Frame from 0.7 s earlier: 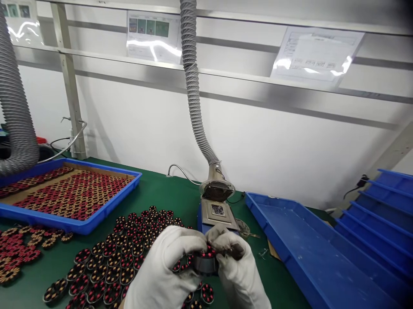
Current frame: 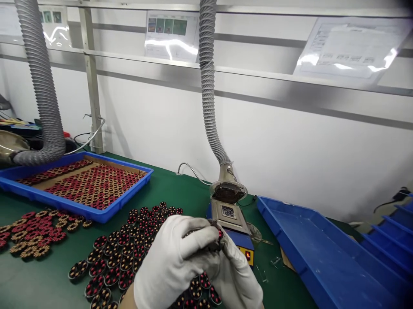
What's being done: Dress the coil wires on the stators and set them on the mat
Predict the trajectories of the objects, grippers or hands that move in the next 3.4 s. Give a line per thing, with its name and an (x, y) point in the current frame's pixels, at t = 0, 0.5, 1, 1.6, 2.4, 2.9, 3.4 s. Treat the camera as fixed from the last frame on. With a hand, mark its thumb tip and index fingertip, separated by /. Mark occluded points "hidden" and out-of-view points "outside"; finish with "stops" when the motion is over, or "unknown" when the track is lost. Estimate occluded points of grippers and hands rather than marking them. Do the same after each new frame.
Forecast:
round black stator with red coils: (214, 236) (203, 243) (210, 240) (203, 239) (215, 237) (209, 239) (211, 243)
left hand: (210, 252)/(216, 233) (201, 244)/(212, 231) (206, 257)/(215, 228) (194, 235)/(201, 234) (210, 255)/(215, 229) (188, 239)/(197, 226) (185, 234)/(192, 223)
right hand: (223, 241)/(216, 223) (212, 239)/(207, 223) (223, 236)/(213, 224) (212, 240)/(207, 224) (226, 231)/(210, 224) (221, 241)/(211, 225) (223, 245)/(212, 227)

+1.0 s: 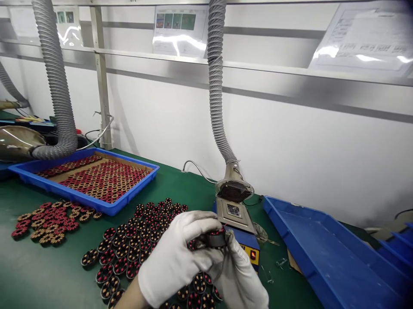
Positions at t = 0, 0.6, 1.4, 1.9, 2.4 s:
left hand: (212, 253)/(221, 225) (200, 231)/(207, 230) (215, 251)/(221, 226) (194, 234)/(203, 222) (191, 229)/(198, 219)
right hand: (229, 234)/(219, 221) (218, 237)/(213, 221) (232, 229)/(216, 222) (227, 239)/(217, 223) (229, 242)/(217, 224)

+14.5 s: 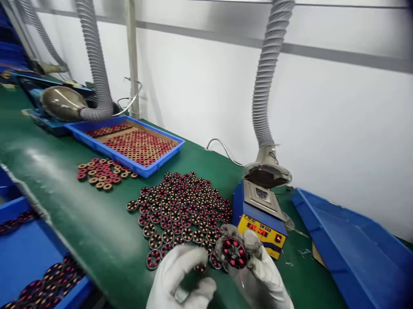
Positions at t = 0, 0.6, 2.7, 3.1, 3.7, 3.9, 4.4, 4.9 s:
round black stator with red coils: (234, 251) (183, 265) hidden hidden hidden hidden hidden hidden
round steel-rimmed stator with red coils: (154, 259) (154, 259) (154, 259) (152, 260) (261, 219) (259, 218) (253, 218) (258, 227)
left hand: (201, 275)/(201, 247) (179, 249)/(178, 236) (79, 270)/(85, 244) (149, 270)/(154, 265) (298, 237)/(295, 208) (283, 229)/(292, 216) (271, 234)/(287, 210) (281, 233)/(289, 221)
right hand: (252, 263)/(247, 246) (188, 278)/(201, 274) unknown

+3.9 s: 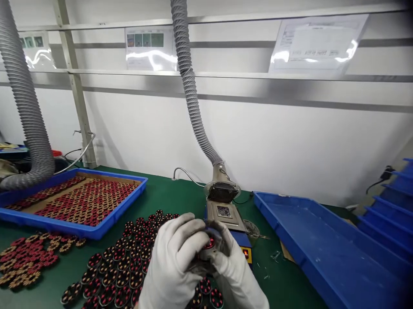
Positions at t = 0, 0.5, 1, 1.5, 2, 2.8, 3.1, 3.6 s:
round steel-rimmed stator with red coils: (208, 245) (205, 244) (205, 254) (210, 255) (209, 246) (200, 239) (203, 238) (190, 249)
left hand: (207, 253)/(209, 237) (208, 261)/(208, 231) (201, 260)/(209, 243) (206, 267)/(210, 246) (193, 254)/(205, 241) (189, 246)/(194, 238) (187, 246)/(188, 223) (172, 231)/(179, 233)
right hand: (212, 250)/(210, 223) (218, 238)/(208, 225) (214, 263)/(213, 243) (217, 259)/(219, 241) (222, 239)/(225, 226) (201, 240)/(195, 227) (212, 236)/(197, 231) (203, 241)/(191, 233)

